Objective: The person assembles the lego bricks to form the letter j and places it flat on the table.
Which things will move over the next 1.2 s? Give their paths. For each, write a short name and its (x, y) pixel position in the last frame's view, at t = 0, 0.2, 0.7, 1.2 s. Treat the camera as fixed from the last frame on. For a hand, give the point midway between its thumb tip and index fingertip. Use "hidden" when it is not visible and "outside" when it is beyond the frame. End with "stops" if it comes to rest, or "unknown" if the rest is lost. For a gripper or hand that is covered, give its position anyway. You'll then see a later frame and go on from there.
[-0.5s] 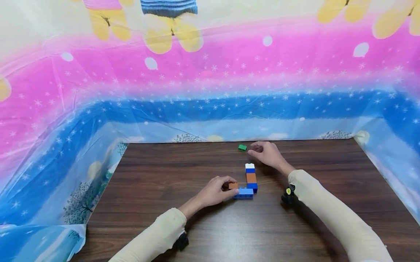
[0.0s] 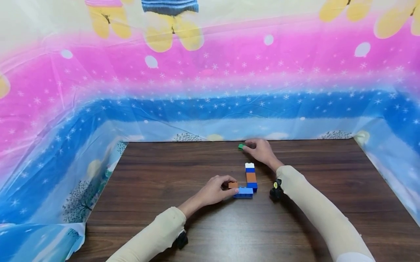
small green lego brick: (241, 146) (241, 146) (244, 152) (247, 157)
right hand: (239, 144) (238, 145) (241, 150) (243, 155)

